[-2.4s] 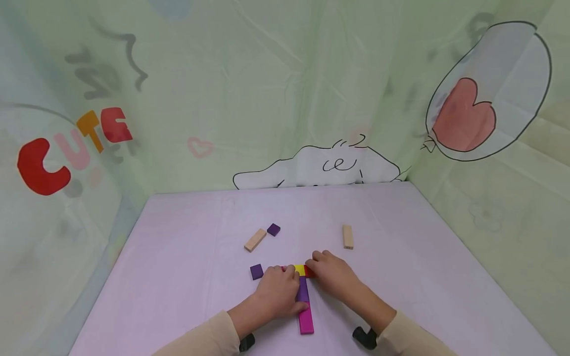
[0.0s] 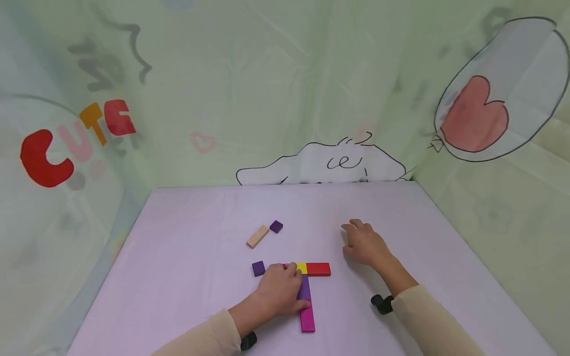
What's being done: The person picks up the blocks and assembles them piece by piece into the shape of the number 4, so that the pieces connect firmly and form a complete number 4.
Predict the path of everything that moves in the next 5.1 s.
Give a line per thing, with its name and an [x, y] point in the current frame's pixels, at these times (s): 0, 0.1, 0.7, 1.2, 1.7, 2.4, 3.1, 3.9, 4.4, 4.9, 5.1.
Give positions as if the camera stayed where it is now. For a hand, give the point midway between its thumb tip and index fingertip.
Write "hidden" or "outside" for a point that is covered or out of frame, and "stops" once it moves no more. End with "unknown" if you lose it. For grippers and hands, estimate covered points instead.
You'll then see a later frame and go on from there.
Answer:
plain wooden rectangular block: [346, 235] [345, 235] [346, 236] [328, 240] [308, 243] [299, 251] stops
right hand: [358, 237] [359, 236] [356, 236] [336, 237] [317, 243] [307, 251] stops

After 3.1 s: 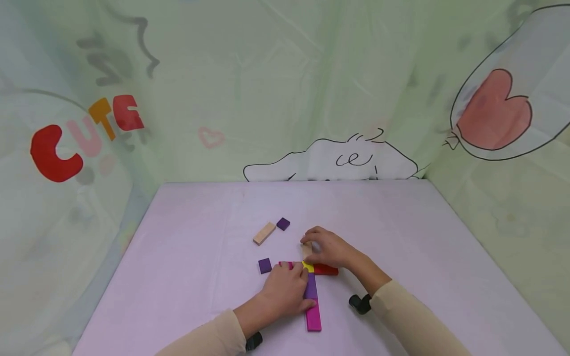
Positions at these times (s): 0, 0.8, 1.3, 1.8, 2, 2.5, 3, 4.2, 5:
right hand: [316, 252] [315, 250] [315, 249] [314, 249] [314, 248] [315, 255] [316, 258] [320, 286] unknown

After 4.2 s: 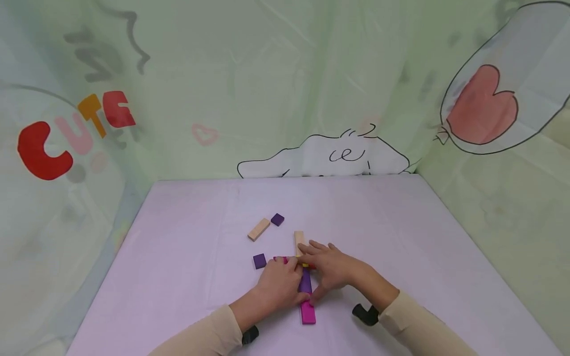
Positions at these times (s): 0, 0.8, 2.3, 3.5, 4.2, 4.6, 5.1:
left hand: [317, 279] [317, 279] [315, 279] [294, 271] [273, 263] [275, 262] [278, 262]

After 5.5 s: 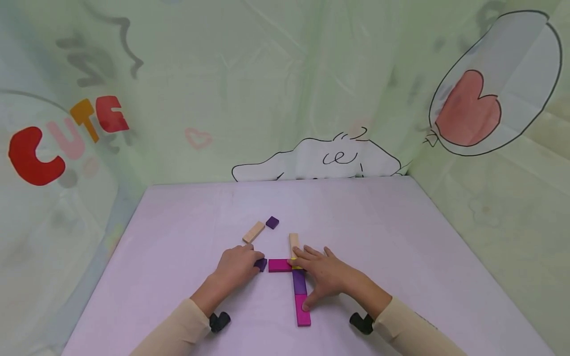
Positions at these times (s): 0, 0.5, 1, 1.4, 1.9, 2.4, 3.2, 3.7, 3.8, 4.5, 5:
plain wooden rectangular block: [254, 231] [254, 231] [254, 231] [254, 231] [254, 231] [254, 231] [256, 231] [257, 231] [259, 231] [273, 236] [275, 241]
left hand: [273, 264] [273, 263] [273, 262] [274, 262] [274, 262] [272, 248] [265, 235] [265, 238] [267, 238] [281, 243] [282, 248]

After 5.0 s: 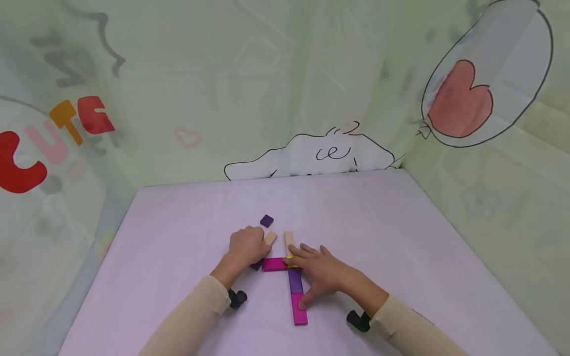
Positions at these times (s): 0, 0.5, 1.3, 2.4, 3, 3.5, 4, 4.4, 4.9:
small dark purple square block: [266, 221] [266, 221] [266, 221] [266, 221] [270, 222] [273, 221] [280, 226] [279, 230] [280, 232]
left hand: [277, 247] [277, 248] [277, 248] [270, 235] [283, 218] [284, 221] [291, 225] [291, 229] [294, 229]

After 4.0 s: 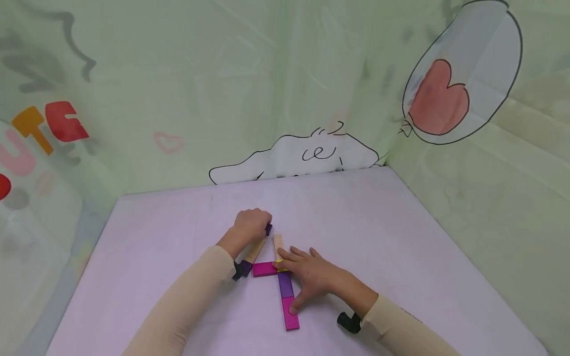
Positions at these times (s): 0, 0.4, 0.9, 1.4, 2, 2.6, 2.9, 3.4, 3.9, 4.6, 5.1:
left hand: [280, 228] [280, 231] [283, 231] [282, 233] [281, 233] [281, 233] [280, 232] [280, 231] [279, 230] [262, 234] [261, 239]

